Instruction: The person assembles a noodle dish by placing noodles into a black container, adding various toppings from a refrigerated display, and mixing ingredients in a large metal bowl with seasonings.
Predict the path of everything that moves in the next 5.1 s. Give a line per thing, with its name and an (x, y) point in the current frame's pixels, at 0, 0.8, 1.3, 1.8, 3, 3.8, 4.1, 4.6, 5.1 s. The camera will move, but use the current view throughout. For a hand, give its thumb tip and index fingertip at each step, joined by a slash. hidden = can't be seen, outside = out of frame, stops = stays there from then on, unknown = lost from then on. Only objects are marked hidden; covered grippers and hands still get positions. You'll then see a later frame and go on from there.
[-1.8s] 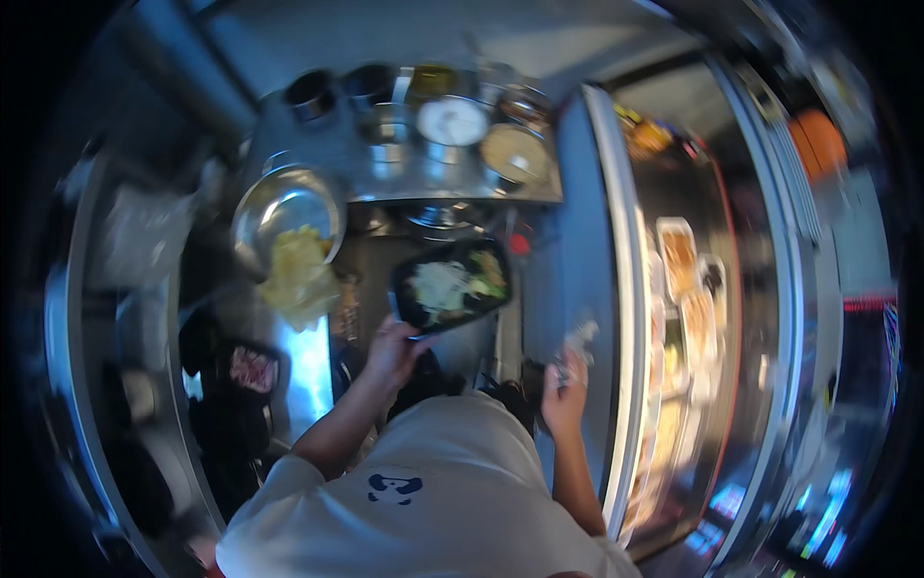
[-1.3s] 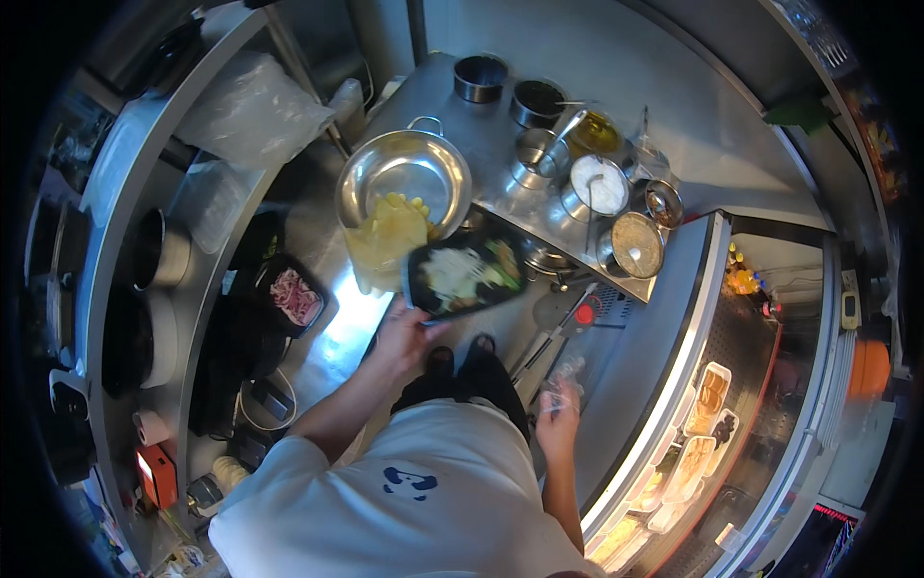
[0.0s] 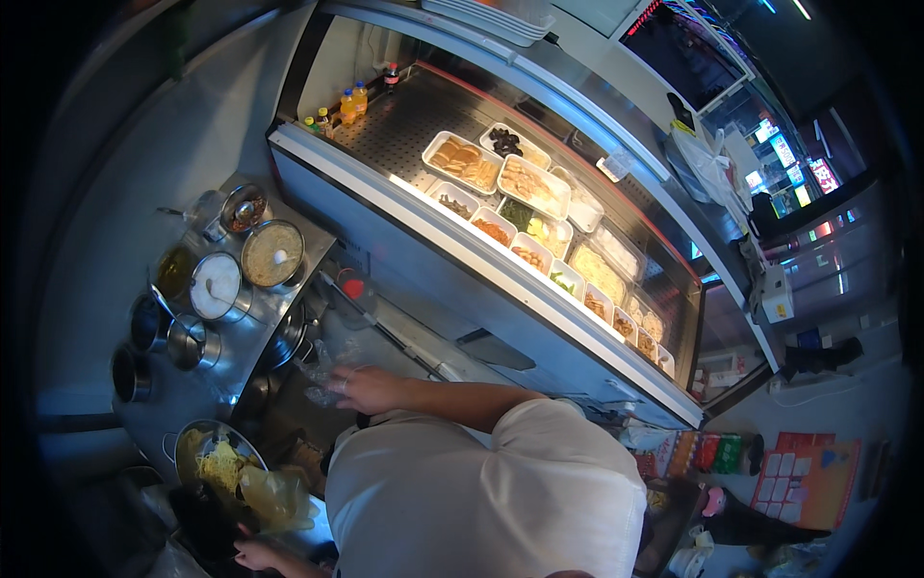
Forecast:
black tray for noodles and vegetables: (205, 520) (236, 559) (240, 559) (246, 562) stops
clear plastic glove: (328, 376) (306, 382) (319, 368) (306, 368) (253, 477) outside outside stops
left hand: (235, 540)/(240, 537) (270, 556)/(271, 564) (264, 549)/(261, 555) (263, 551)/(259, 556) (280, 492)/(282, 493) outside outside outside (515, 546)/(513, 528)
right hand: (343, 408)/(329, 386) (329, 409)/(309, 388) (341, 397)/(325, 375) (327, 397)/(310, 376) (298, 457)/(301, 461) (297, 566)/(294, 560) outside outside (390, 550)/(393, 552)

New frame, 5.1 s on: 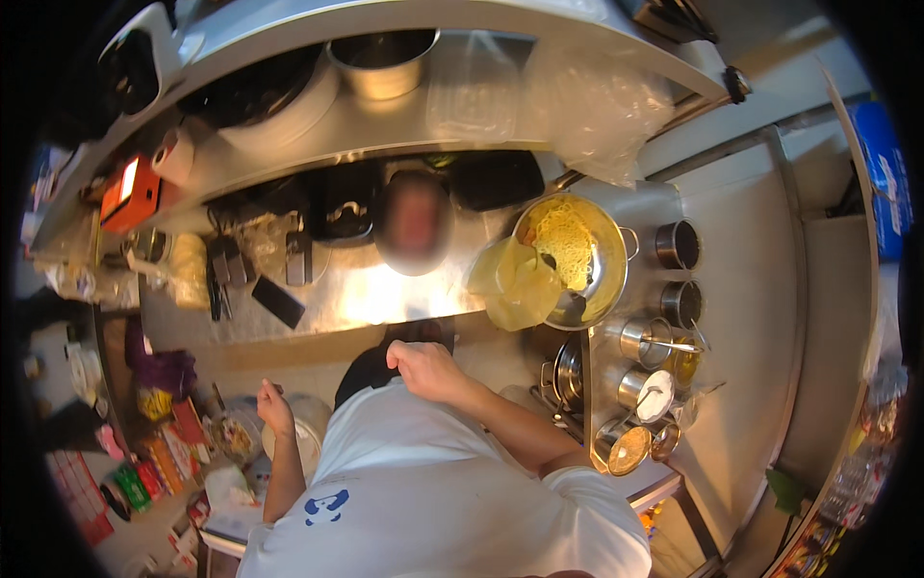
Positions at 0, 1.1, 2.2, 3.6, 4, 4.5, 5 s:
left hand: (264, 381)/(279, 394) (263, 452)/(262, 451) (140, 399)/(141, 398) (162, 109)/(170, 105) (201, 86)/(205, 86) (255, 40)/(259, 40) outside
right hand: (403, 363)/(399, 363) (224, 405)/(222, 396) (178, 346)/(177, 320) (143, 239)/(145, 248) (168, 190)/(167, 198) outside outside

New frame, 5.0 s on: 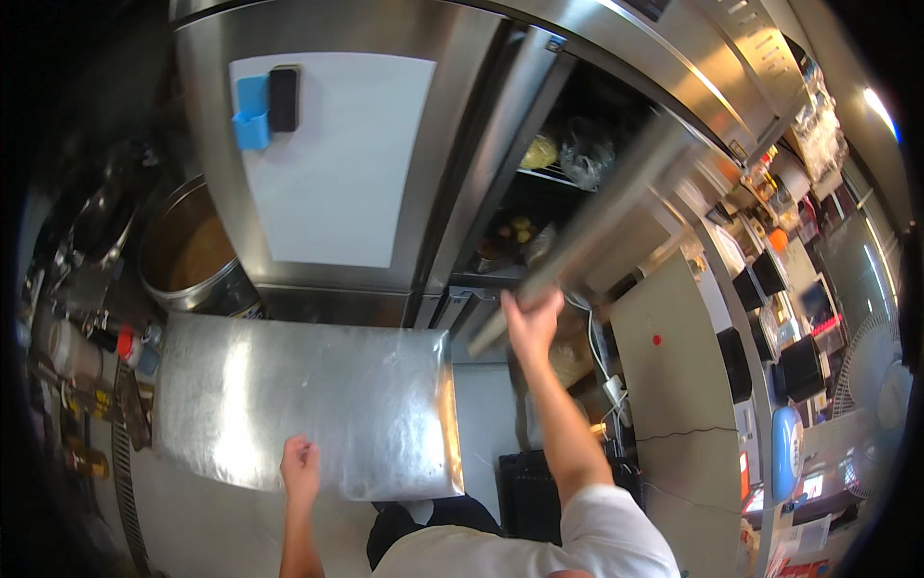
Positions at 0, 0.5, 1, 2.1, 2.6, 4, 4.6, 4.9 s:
plain steel fridge door: (621, 224) (716, 340) (694, 255) stops
steel fridge door with whiteboard: (335, 159) (335, 159) (208, 255) (202, 359) (175, 328) (258, 391) (248, 414) (224, 430)
black container for cooked meat: hidden hidden hidden hidden hidden hidden (459, 74) (486, 427)
clear plastic container lid: hidden hidden hidden hidden hidden hidden (459, 66) (479, 418)
left hand: (313, 448)/(305, 439) (461, 240)/(437, 208) (432, 369)/(399, 362) (297, 559)/(286, 559) (288, 532)/(274, 547) (330, 577)/(309, 559) (293, 486)/(270, 499) (358, 472)/(307, 467)
right hand: (508, 296)/(542, 290) (562, 461)/(577, 461) (507, 321)/(506, 319) (348, 195)/(353, 202) (424, 30)/(423, 32) (435, 24)/(439, 29) (502, 89)/(490, 91) (580, 430)/(568, 433)

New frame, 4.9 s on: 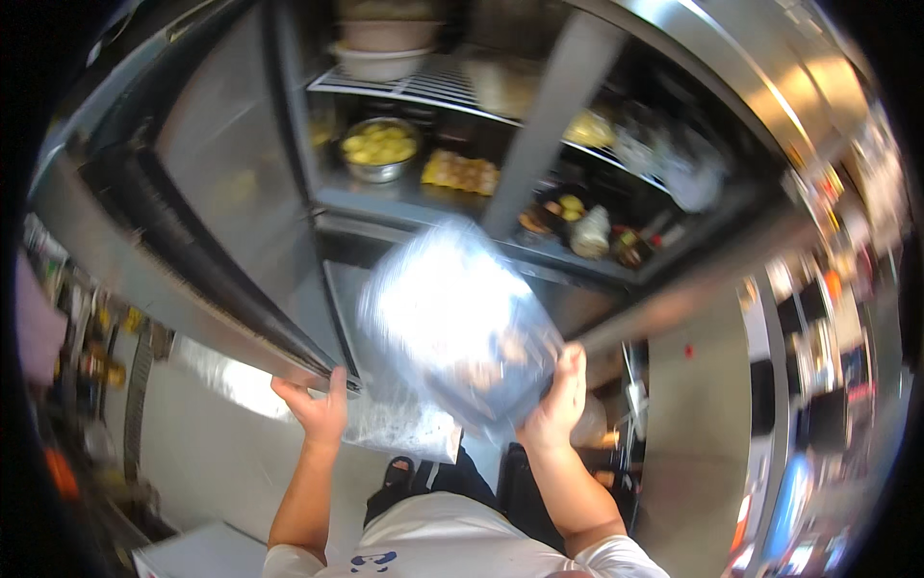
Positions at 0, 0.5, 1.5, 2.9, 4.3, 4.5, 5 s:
steel fridge door with whiteboard: (202, 231) (405, 185) hidden hidden hidden hidden hidden
black container for cooked meat: (462, 329) (521, 551) outside (744, 550) (748, 373) (740, 346) (721, 299)
clear plastic container lid: (456, 318) (516, 541) outside (747, 549) (757, 290) (732, 256) (706, 253)
left hand: (333, 372)/(285, 356) (533, 509)/(538, 535) unknown
right hand: (564, 354)/(551, 356) (592, 562)/(581, 564) outside (756, 525)/(758, 526) (773, 303)/(777, 302) (753, 275)/(759, 272) (733, 286)/(735, 280)

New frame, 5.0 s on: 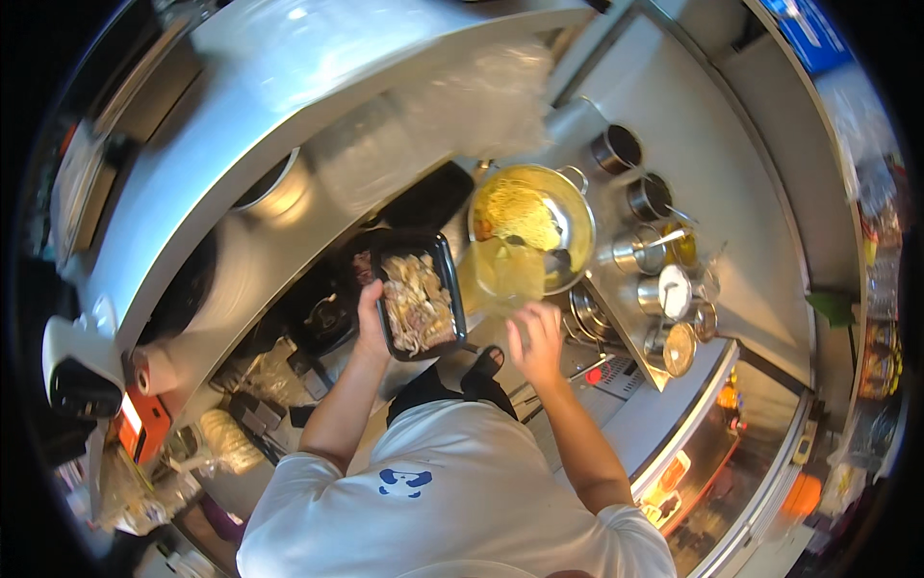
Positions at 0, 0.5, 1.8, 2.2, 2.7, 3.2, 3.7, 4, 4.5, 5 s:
large metal bowl with yellow handle wrap: (531, 228) (531, 228) (531, 228) (531, 228) (531, 228) (535, 230) (531, 225) (532, 238) (597, 272) (658, 297)
black container for cooked meat: (419, 296) (509, 213) (640, 47) outside hidden hidden hidden hidden hidden hidden
left hand: (374, 279)/(419, 268) (533, 198)/(495, 178) (456, 302)/(448, 295) (392, 332)/(386, 329) (458, 291)/(451, 290) (481, 281)/(481, 280) (468, 260)/(475, 260) (456, 276)/(461, 273) (501, 302)/(498, 290) (580, 304)/(576, 290)
right hand: (512, 324)/(518, 313) (581, 370)/(586, 366) (724, 157)/(724, 134) outside (564, 315)/(565, 316) (558, 384)/(561, 385) (658, 372)/(662, 375) (670, 365)/(671, 367) (670, 360)/(668, 362) (670, 361)/(664, 361)

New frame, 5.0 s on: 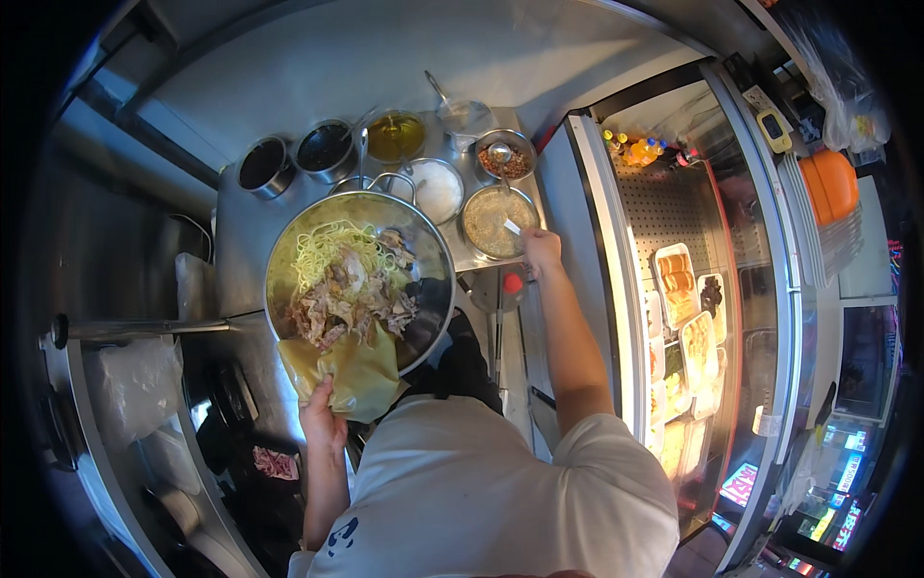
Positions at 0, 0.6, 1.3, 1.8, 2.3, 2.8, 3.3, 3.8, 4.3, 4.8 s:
large metal bowl with yellow handle wrap: (360, 283) (392, 251) (389, 260) (329, 263) (363, 258) (374, 262) (373, 269) (350, 268) (356, 275) (363, 272)
white plastic spoon: (510, 225) (503, 183) (446, 186) (497, 226) (499, 227) (458, 169) (376, 213) (505, 217) (480, 229) (496, 228)
left hand: (324, 377)/(319, 360) (360, 340)/(351, 322) (360, 338)/(358, 323) (306, 369)/(295, 352) (327, 357)/(320, 341) (351, 346)/(344, 327) (358, 341)/(354, 323) (321, 364)/(313, 346) (322, 371)/(315, 354) (328, 365)/(320, 348)
right hand: (520, 229)/(518, 235) (532, 195)/(528, 197) (480, 217)/(481, 214) (503, 234)/(506, 238) (514, 233)/(513, 236) (499, 185)/(497, 182) (425, 235)/(419, 234) (525, 225)/(525, 224) (495, 231)/(493, 233) (513, 232)/(509, 233)

